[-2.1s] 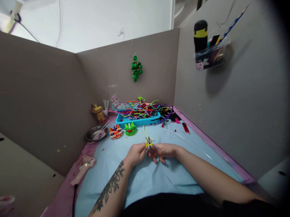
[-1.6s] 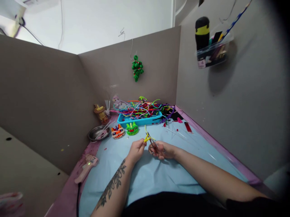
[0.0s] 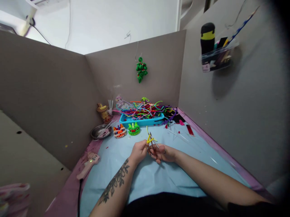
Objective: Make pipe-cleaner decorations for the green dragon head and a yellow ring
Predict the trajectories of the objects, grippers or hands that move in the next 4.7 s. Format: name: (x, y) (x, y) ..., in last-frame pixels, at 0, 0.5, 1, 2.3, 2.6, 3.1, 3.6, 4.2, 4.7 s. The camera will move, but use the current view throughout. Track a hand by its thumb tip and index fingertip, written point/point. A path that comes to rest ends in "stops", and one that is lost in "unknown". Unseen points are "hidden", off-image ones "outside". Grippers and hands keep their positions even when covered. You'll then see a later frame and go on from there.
small metal scissors: (153, 145) (175, 122) (198, 118) (164, 132) (165, 130) stops
bunch of yellow pipe cleaners: (149, 140) (142, 138) (138, 134) (133, 131) (131, 139) (131, 141) (131, 139) (130, 141) (131, 145)
long yellow pipe cleaner: hidden hidden hidden hidden hidden hidden (155, 105) (176, 93) (136, 136)
left hand: (148, 144)/(148, 150) (142, 140)/(143, 145) (139, 138)/(140, 142) (134, 133)/(137, 137) (129, 131)/(131, 135) (127, 134)/(129, 136) (129, 134)/(131, 137) (128, 134)/(129, 137) (133, 133)/(137, 134)
right hand: (164, 148)/(153, 154) (171, 124)/(172, 129) (187, 118)/(186, 115) (167, 135)/(165, 132) (166, 132)/(165, 131) (171, 106)/(170, 105) (157, 106)/(157, 107) (194, 93)/(193, 91) (154, 147)/(149, 148)

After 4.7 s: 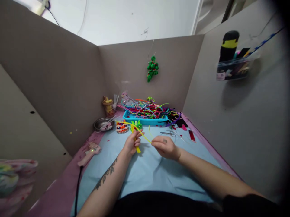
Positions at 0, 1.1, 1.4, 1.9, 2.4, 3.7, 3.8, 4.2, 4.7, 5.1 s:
bunch of yellow pipe cleaners: (135, 140) (133, 139) (143, 143) (140, 142) (140, 142) (120, 142) stops
long yellow pipe cleaner: (140, 132) (155, 129) (169, 148) (175, 138) (173, 126) (168, 126) (168, 126) (168, 116) (150, 119) (153, 118)
left hand: (137, 130)/(141, 131) (133, 129)/(132, 130) (147, 137)/(146, 136) (144, 135)/(142, 134) (144, 136)/(142, 138) (134, 139)/(136, 136) (140, 142)/(143, 137) (153, 138)/(154, 139) (154, 142)/(154, 145) (153, 141)/(153, 144)
right hand: (157, 145)/(151, 146) (160, 135)/(161, 128) (150, 140)/(148, 139) (155, 136)/(154, 139) (161, 131)/(160, 132) (158, 134)/(157, 135) (158, 134)/(158, 135) (157, 135)/(155, 134) (156, 137)/(158, 141) (157, 139)/(156, 140)

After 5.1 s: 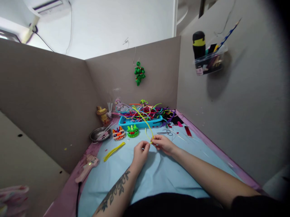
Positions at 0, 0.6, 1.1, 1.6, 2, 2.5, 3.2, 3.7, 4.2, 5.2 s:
long yellow pipe cleaner: (145, 121) (148, 117) (140, 126) (142, 131) (145, 129) (143, 129) (143, 129) (143, 130) (141, 132) (143, 130)
right hand: (152, 142)/(152, 143) (152, 143)/(151, 142) (150, 144)/(152, 144) (152, 147)/(152, 149) (152, 148)/(153, 150) (152, 148)/(153, 149) (152, 149)/(152, 149) (151, 147)/(152, 148) (151, 145)/(152, 146) (149, 147)/(151, 148)

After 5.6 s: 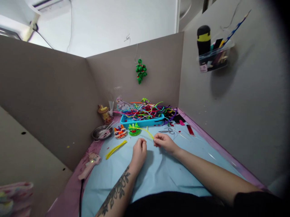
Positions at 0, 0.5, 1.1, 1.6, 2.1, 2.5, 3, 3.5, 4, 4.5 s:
long yellow pipe cleaner: (143, 130) (146, 129) (136, 133) (125, 153) (124, 153) (123, 155) (121, 159) (131, 169) (136, 170) (136, 168)
left hand: (143, 142)/(145, 143) (106, 128)/(104, 126) (153, 139)/(154, 136) (148, 139)/(149, 138) (150, 141)/(149, 141) (151, 141)/(149, 142) (150, 141)/(147, 142) (150, 143)/(148, 142) (150, 144)/(149, 144) (149, 142)/(147, 143)

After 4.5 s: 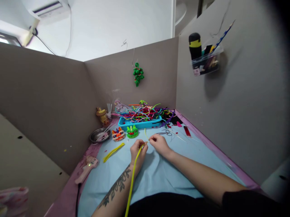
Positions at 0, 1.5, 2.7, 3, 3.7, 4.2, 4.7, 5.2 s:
long yellow pipe cleaner: (134, 171) (127, 171) (127, 175) (127, 177) (128, 178) (124, 175) (125, 174) (129, 139)
left hand: (146, 144)/(144, 146) (147, 145)/(148, 149) (147, 146)/(149, 147) (149, 147)/(151, 148) (147, 146)/(147, 151) (145, 145)/(147, 145) (147, 145)/(149, 146) (140, 139)/(140, 139)
right hand: (153, 139)/(151, 140) (150, 143)/(148, 145) (151, 143)/(148, 145) (153, 145)/(150, 147) (150, 143)/(147, 143) (153, 137)/(151, 138) (150, 144)/(148, 143) (154, 136)/(152, 136)

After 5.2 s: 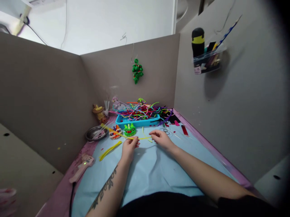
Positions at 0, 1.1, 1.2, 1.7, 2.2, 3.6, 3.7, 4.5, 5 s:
long yellow pipe cleaner: (126, 137) (141, 141) (144, 143) (144, 154) (147, 155) (143, 152) (142, 152) (140, 150) (145, 152)
left hand: (138, 137)/(138, 138) (125, 134)/(127, 136) (130, 136)/(132, 137) (139, 139)/(139, 139) (144, 145)/(146, 146) (147, 145)/(145, 144) (147, 146)/(144, 143) (146, 144)/(146, 143) (140, 145)/(145, 141)
right hand: (152, 135)/(149, 135) (155, 129)/(155, 131) (156, 129)/(155, 132) (148, 138)/(147, 139) (146, 143)/(147, 141) (147, 142)/(147, 143) (146, 143)/(146, 144) (146, 144)/(147, 142) (144, 147)/(143, 142)

